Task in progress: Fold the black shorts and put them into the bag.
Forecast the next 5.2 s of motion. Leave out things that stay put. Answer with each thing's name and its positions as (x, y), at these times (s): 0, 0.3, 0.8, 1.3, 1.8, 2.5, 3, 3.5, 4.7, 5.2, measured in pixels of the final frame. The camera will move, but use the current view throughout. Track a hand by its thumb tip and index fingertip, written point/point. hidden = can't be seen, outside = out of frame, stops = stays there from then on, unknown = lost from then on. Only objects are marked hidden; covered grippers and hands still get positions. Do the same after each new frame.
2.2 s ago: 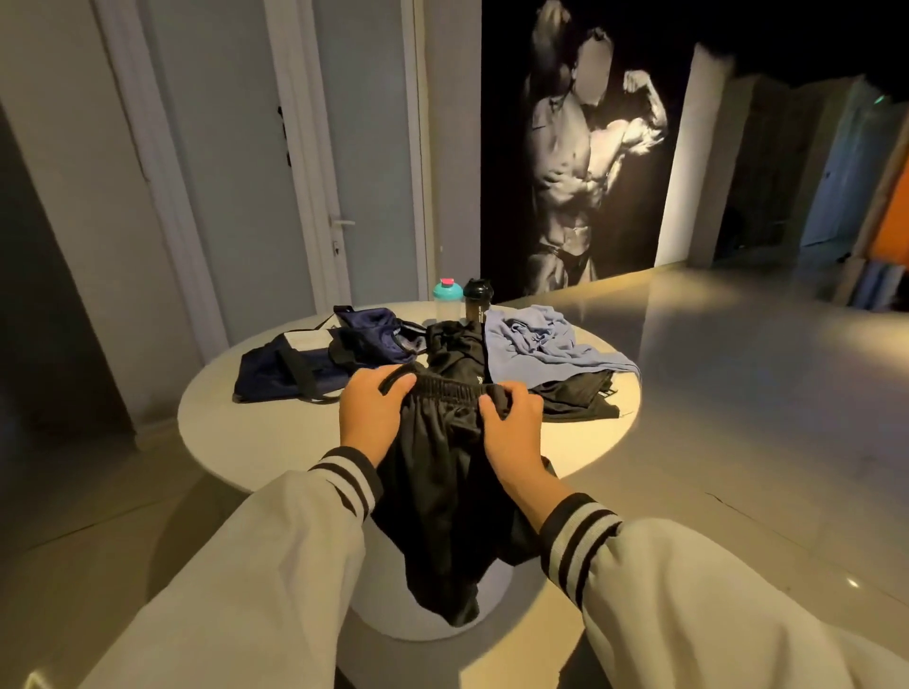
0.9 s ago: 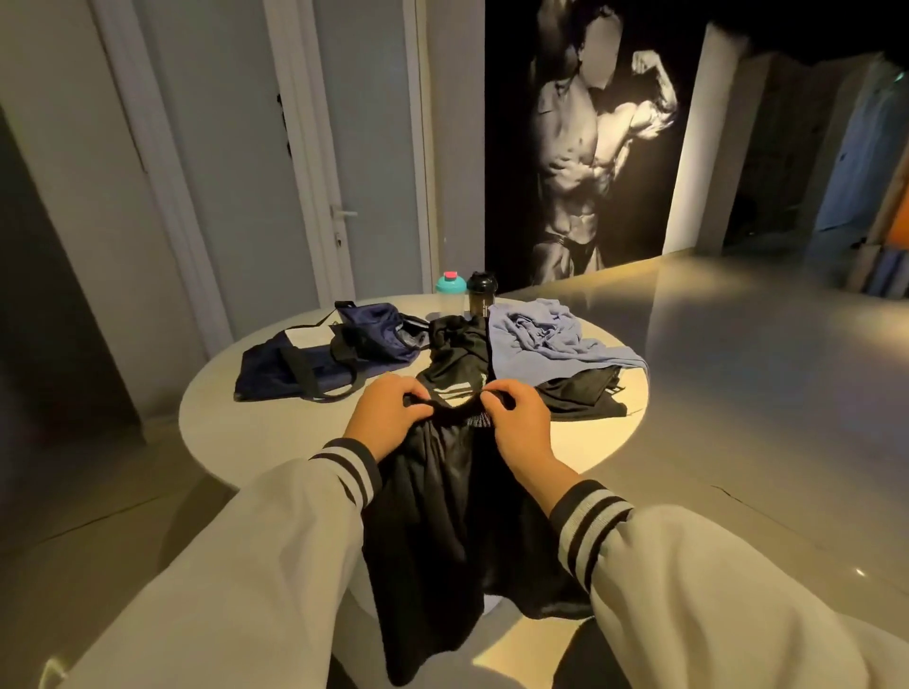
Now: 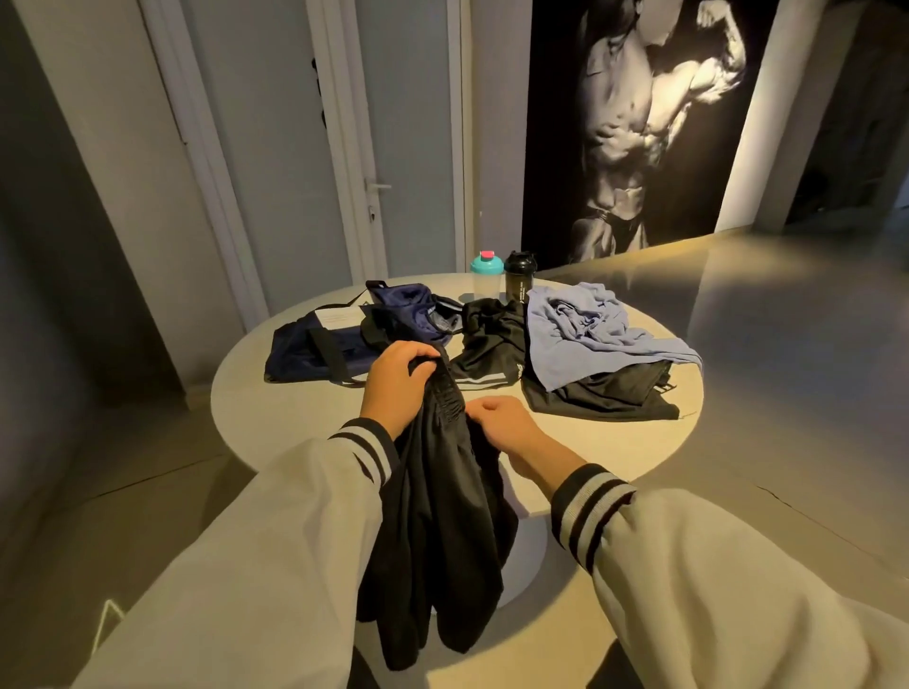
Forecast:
black shorts with white stripes: (440, 519) (445, 522) (444, 505) (466, 499) (472, 509) (495, 527) (510, 568) (519, 588) (485, 545) (478, 547)
left hand: (427, 360)/(435, 353) (423, 360)/(437, 354) (409, 357)/(419, 351) (423, 370)/(414, 376) (432, 364)/(427, 360) (461, 382)/(454, 389) (460, 437)/(478, 438) (512, 454)/(483, 473) (450, 403)/(444, 372) (448, 387)/(449, 373)
right hand: (471, 415)/(476, 427) (451, 388)/(457, 403) (486, 375)/(477, 375) (496, 354)/(499, 348) (516, 368)/(524, 379) (557, 384)/(541, 382) (570, 461)/(555, 448) (539, 428)/(542, 435) (476, 395)/(473, 371) (472, 387)/(469, 367)

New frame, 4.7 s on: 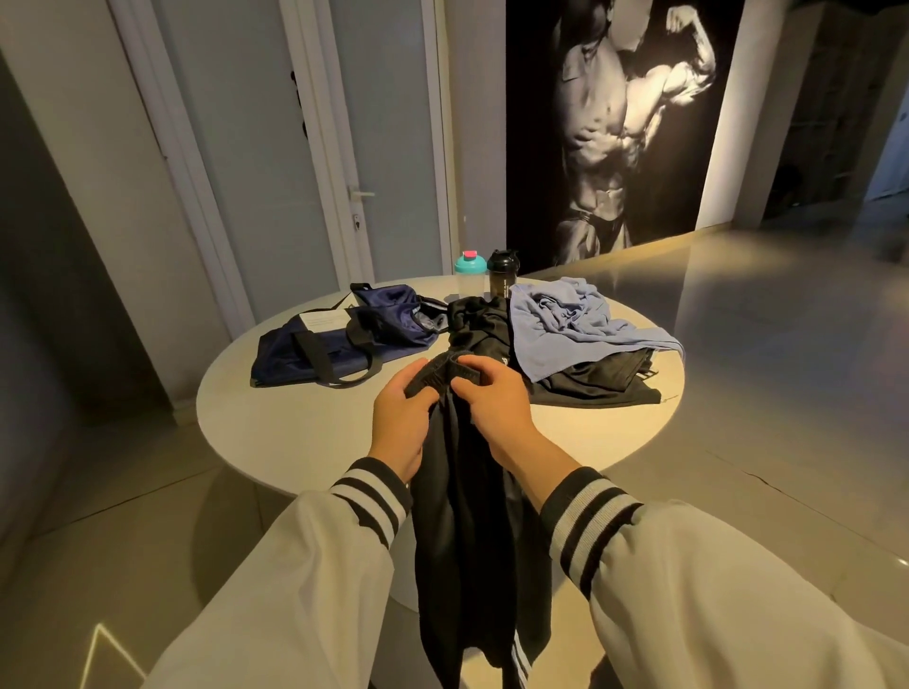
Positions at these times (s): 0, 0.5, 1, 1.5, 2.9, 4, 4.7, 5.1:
black shorts with white stripes: (473, 528) (466, 531) (455, 531) (437, 526) (443, 452) (417, 399) (425, 404) (418, 410)
left hand: (434, 392)/(427, 362) (430, 376)/(432, 362) (443, 376)/(423, 348) (405, 398)/(415, 370) (425, 353)/(417, 346) (391, 354)/(397, 332) (369, 426)/(372, 407) (355, 427)/(370, 418)
right hand: (458, 382)/(454, 359) (454, 375)/(450, 356) (454, 374)/(449, 350) (453, 411)/(449, 384) (457, 346)/(456, 347) (442, 341)/(438, 323) (449, 416)/(443, 398) (435, 408)/(435, 390)

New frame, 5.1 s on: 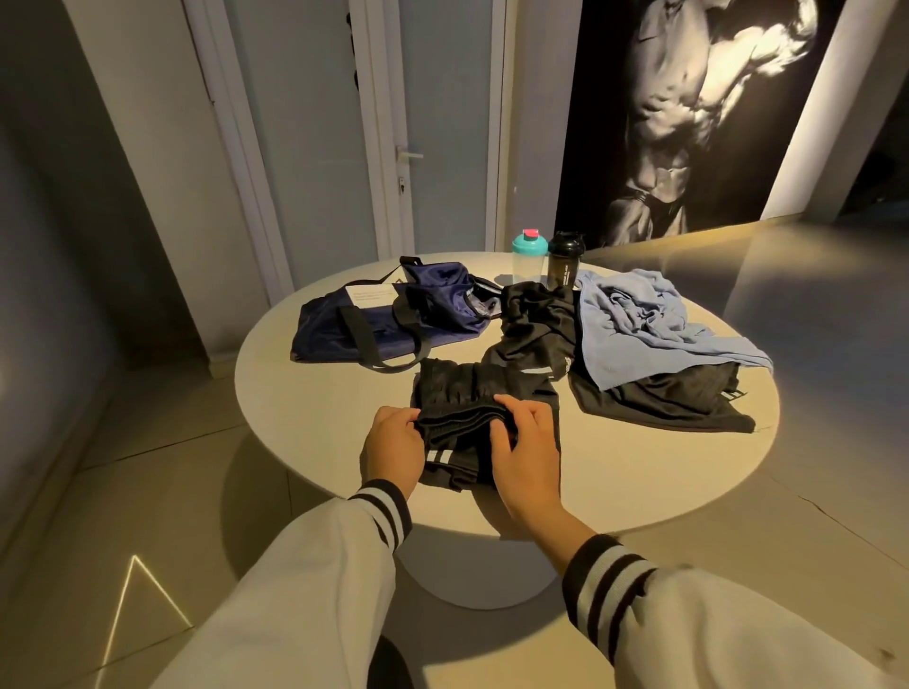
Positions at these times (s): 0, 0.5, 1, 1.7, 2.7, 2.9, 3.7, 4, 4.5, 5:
black shorts with white stripes: (476, 415) (471, 417) (480, 418) (490, 418) (474, 419) (471, 419) (526, 553) (521, 588) (504, 582) (505, 556)
left hand: (403, 424)/(419, 415) (419, 438)/(431, 436) (433, 432)/(444, 430) (449, 419)/(446, 406) (417, 415)/(421, 413) (425, 428)/(418, 413) (496, 370)/(503, 356) (481, 380)/(491, 367) (481, 385)/(467, 366) (490, 363)/(486, 344)
right hand: (499, 418)/(499, 396) (496, 444)/(488, 421) (492, 420)/(484, 423) (505, 415)/(502, 399) (472, 444)/(462, 403) (474, 440)/(468, 407) (523, 354)/(523, 328) (537, 408)/(538, 354) (538, 397)/(536, 374) (548, 373)/(535, 352)

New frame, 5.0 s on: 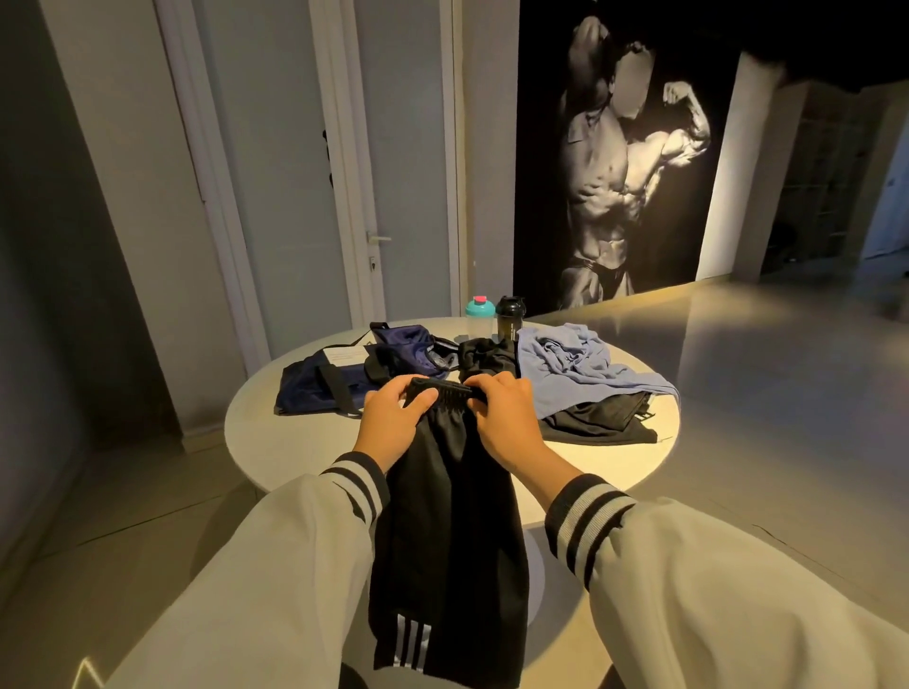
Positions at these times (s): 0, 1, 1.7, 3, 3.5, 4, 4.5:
black shorts with white stripes: (452, 537) (443, 435) (449, 445) (450, 451) (451, 447) (449, 441) (448, 436)
left hand: (433, 388)/(430, 376) (413, 359)/(414, 345) (402, 471)/(407, 455) (397, 481)/(395, 464) (387, 475)/(399, 463) (431, 464)/(428, 457) (437, 457)/(447, 449)
right hand: (476, 395)/(467, 381) (456, 361)/(446, 341) (442, 468)/(435, 444) (435, 485)/(424, 467) (431, 470)/(431, 463) (448, 453)/(444, 453) (456, 458)/(461, 449)

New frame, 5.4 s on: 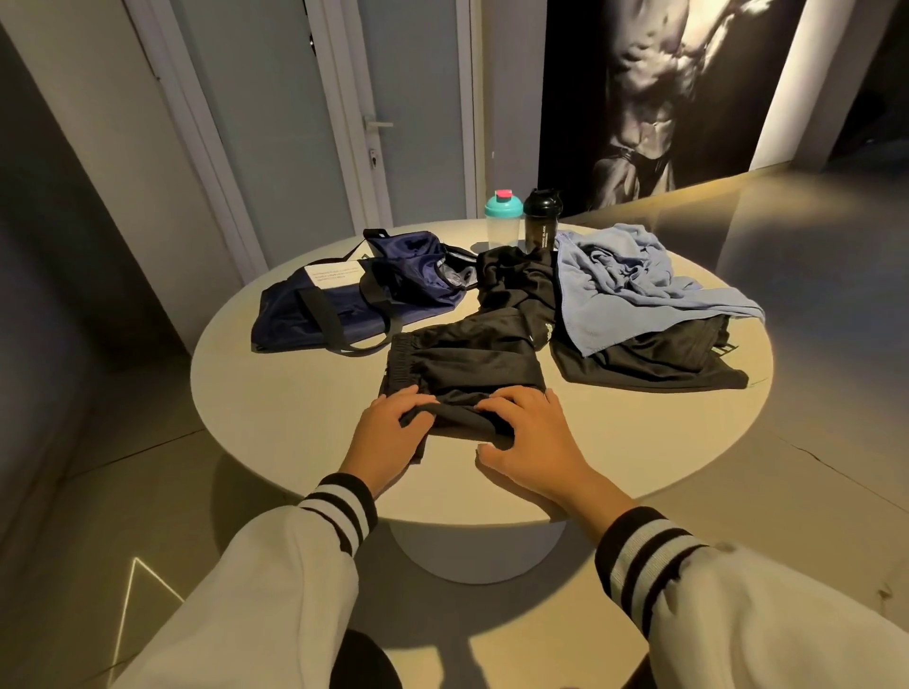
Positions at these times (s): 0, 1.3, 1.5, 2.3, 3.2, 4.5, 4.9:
black shorts with white stripes: (463, 376) (469, 392) (473, 389) (475, 391) (473, 382) (458, 390) (472, 399)
left hand: (433, 409)/(446, 396) (427, 380)/(425, 375) (444, 404)/(432, 367) (413, 386)/(422, 370) (436, 408)/(439, 383) (462, 385)/(445, 408) (434, 438)/(432, 406)
right hand: (478, 440)/(476, 406) (470, 424)/(460, 404) (495, 410)/(477, 391) (466, 415)/(453, 401) (484, 405)/(488, 379) (488, 420)/(482, 379) (512, 393)/(507, 374)

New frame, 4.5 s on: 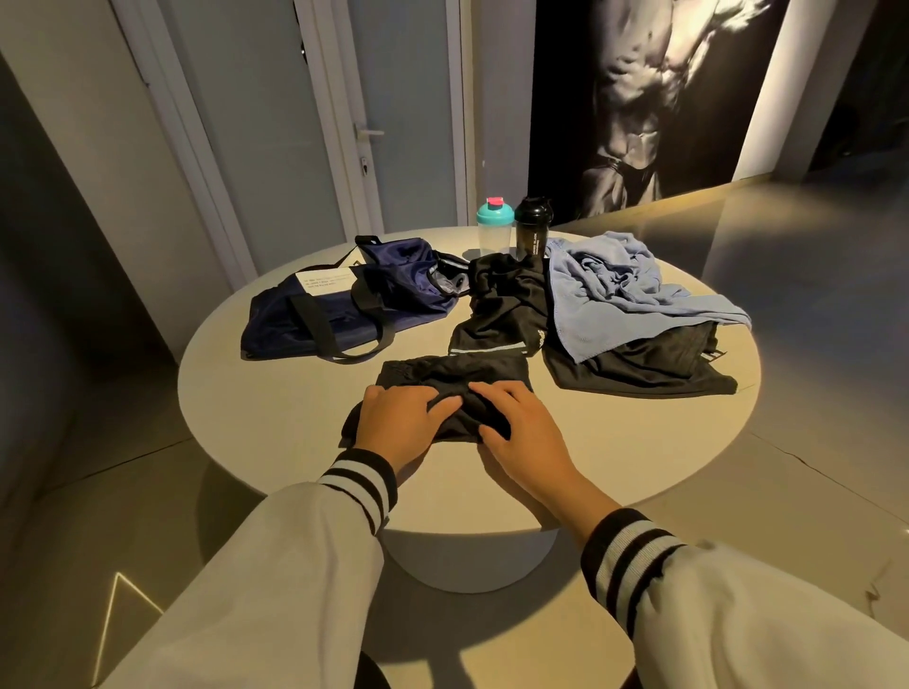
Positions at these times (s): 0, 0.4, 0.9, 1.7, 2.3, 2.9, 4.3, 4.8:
black shorts with white stripes: (452, 395) (466, 404) (473, 404) (452, 378) (453, 392) (425, 399) (441, 403) (449, 403)
left hand: (456, 390)/(438, 413) (427, 444)/(426, 412) (446, 408)/(442, 422) (443, 422)/(444, 370) (439, 421)/(441, 405) (484, 454)/(468, 406) (392, 426)/(386, 390) (419, 425)/(385, 388)
right hand: (481, 424)/(475, 384) (505, 398)/(500, 378) (488, 407)/(491, 391) (478, 405)/(482, 366) (483, 408)/(477, 414) (481, 406)/(481, 391) (463, 415)/(465, 396) (473, 427)/(474, 380)

